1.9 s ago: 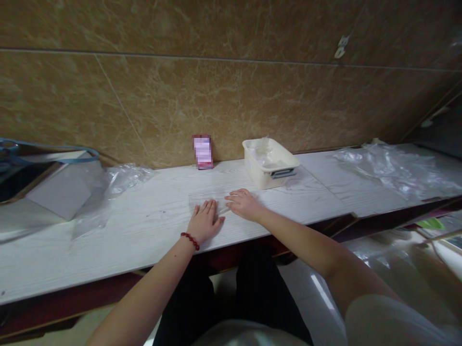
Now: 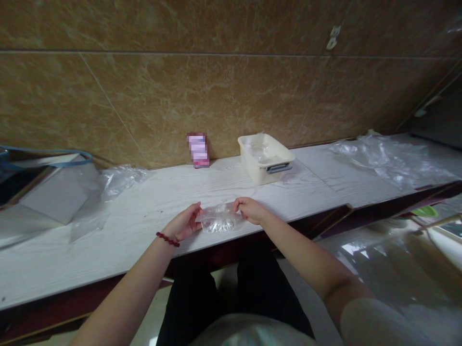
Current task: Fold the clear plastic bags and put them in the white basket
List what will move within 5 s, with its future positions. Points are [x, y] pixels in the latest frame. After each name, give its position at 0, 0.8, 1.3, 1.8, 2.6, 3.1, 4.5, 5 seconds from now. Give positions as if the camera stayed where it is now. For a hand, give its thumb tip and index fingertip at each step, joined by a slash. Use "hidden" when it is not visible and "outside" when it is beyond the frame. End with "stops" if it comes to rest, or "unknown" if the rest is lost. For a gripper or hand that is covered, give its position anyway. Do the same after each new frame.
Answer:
clear plastic bag: [219, 217] [219, 207] [221, 212] [220, 212] [258, 168] [262, 143] [263, 150] [267, 149]
left hand: [202, 205]/[202, 212] [211, 212]/[209, 205] [209, 226]/[213, 209] [212, 224]/[214, 203] [253, 178]/[249, 162] [257, 147]/[254, 140] [254, 159]/[254, 155] [267, 157]/[257, 158]
right hand: [239, 211]/[235, 210] [229, 216]/[230, 201] [230, 217]/[230, 208] [237, 210]/[231, 206] [274, 169]/[271, 161] [274, 143]/[272, 135] unknown

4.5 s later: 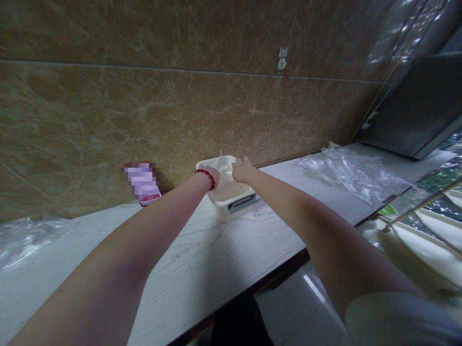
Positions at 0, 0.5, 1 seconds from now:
left hand: [214, 190]/[216, 185] [229, 188]/[220, 188] unknown

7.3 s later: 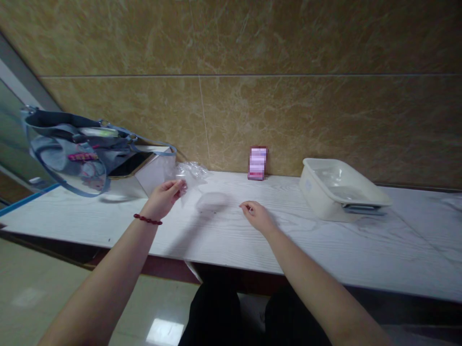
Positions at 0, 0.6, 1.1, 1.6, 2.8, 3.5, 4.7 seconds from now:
clear plastic bag: [200, 196] [247, 221] [259, 227] [273, 233] [271, 168] [264, 210] [261, 211]
left hand: [183, 182]/[184, 185] [227, 204]/[232, 198] [230, 213]/[235, 208] [267, 224]/[264, 204] [256, 156]/[253, 157] [265, 227]/[261, 207] [257, 207]/[260, 199]
right hand: [243, 207]/[240, 208] [253, 217]/[246, 201] [272, 217]/[270, 220] [271, 208]/[269, 208] [293, 159]/[289, 158] [271, 216]/[270, 219] [267, 201]/[262, 196]

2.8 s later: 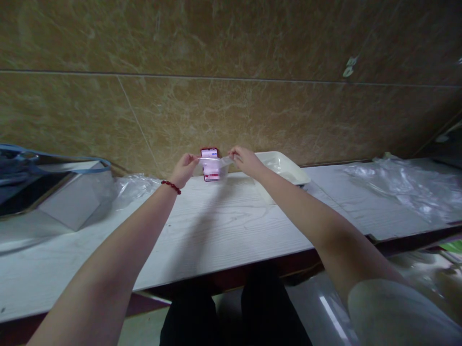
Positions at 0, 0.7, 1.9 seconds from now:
clear plastic bag: [214, 169] [217, 211] [217, 211]
left hand: [199, 159]/[197, 160] [219, 226]/[215, 208] [213, 208]/[216, 200]
right hand: [232, 158]/[229, 157] [223, 215]/[225, 217] [221, 200]/[218, 196]

